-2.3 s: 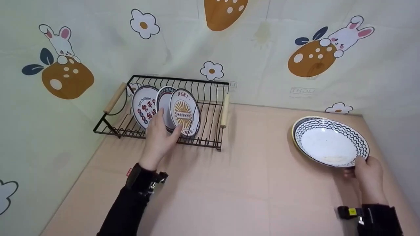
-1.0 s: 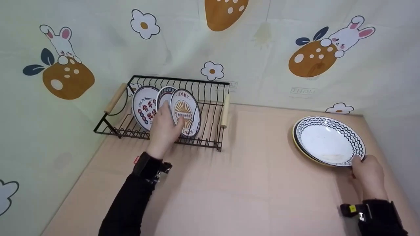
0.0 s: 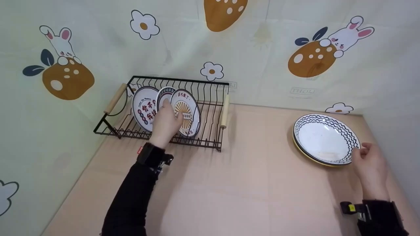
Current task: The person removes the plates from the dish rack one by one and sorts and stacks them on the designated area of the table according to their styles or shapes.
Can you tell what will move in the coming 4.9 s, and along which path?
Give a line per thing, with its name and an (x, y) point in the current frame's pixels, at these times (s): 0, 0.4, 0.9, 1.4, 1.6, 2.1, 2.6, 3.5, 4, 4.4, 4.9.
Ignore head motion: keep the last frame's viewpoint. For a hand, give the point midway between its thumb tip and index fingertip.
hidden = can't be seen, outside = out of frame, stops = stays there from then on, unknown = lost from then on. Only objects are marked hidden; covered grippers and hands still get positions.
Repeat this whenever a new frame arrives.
small plate with yellow sunburst design: (185, 113) (185, 113) (185, 113) (185, 113) (185, 113) (185, 113) (185, 112) (182, 105) (181, 100) (182, 98) (183, 93)
left hand: (172, 108) (173, 109) (171, 111) (170, 112) (170, 112) (169, 110) (172, 110) (168, 104) (166, 101) (166, 99) (163, 95)
right hand: (358, 149) (355, 145) (347, 143) (338, 140) (335, 140) (321, 139) (309, 139) (301, 138) (297, 139) (293, 137) (289, 137)

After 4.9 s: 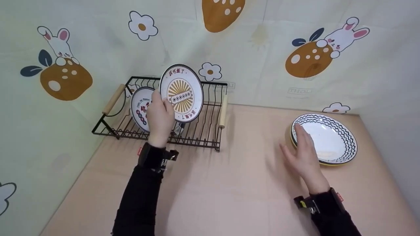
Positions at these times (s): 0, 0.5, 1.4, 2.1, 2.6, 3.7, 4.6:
small plate with yellow sunburst design: (181, 94) (185, 92) (205, 100) (220, 107) (226, 111) (242, 122) (250, 128)
left hand: (162, 96) (163, 96) (181, 104) (195, 109) (201, 112) (216, 121) (223, 125)
right hand: (286, 136) (284, 137) (278, 134) unknown

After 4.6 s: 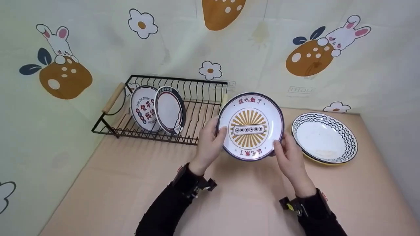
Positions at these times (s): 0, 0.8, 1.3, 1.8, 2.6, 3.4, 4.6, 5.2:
small plate with yellow sunburst design: (251, 127) (254, 127) (256, 126) (260, 125) (263, 126) (262, 129) (260, 131) (258, 134)
left hand: (223, 124) (226, 126) (225, 123) (220, 118) (215, 117) (208, 118) (181, 111) (169, 106)
right hand: (272, 139) (276, 138) (279, 137) (283, 136) (285, 137) (283, 140) (280, 137) (277, 140)

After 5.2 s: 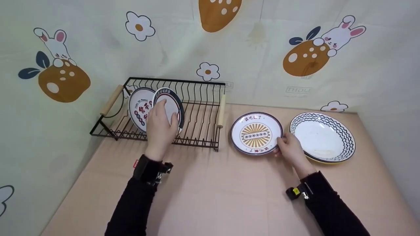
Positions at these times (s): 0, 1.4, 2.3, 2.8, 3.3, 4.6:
left hand: (167, 107) (149, 105) (149, 104) (148, 104) (149, 107) (152, 115)

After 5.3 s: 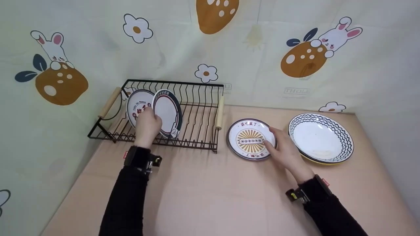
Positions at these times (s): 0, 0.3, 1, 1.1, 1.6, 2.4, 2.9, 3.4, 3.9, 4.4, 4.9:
plate with dark green rim and red ring: (167, 113) (166, 112) (160, 102) (160, 100) (165, 94) (178, 93) (192, 99) (204, 105) (213, 110) (224, 116) (231, 120)
left hand: (152, 118) (152, 117) (147, 111) (147, 109) (149, 104) (159, 105) (172, 110) (182, 114) (191, 118) (201, 123) (208, 126)
right hand: (265, 137) (264, 137) (263, 134) (262, 133) (261, 131) (259, 131) (260, 131) (260, 132) (260, 130) stops

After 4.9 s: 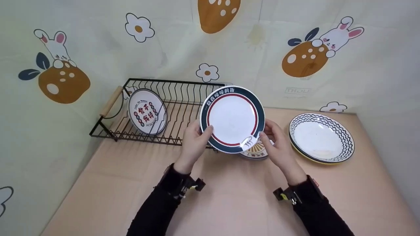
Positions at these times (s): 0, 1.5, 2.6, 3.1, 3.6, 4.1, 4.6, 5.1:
plate with dark green rim and red ring: (232, 119) (240, 125) (249, 125) (253, 126) (258, 126) (259, 129) (259, 132) (259, 134)
left hand: (209, 124) (217, 128) (214, 127) (208, 125) (201, 126) (196, 126) (191, 126) (184, 126)
right hand: (259, 128) (264, 130) (271, 131) (276, 131) (281, 132) (281, 135) (280, 136) (282, 138)

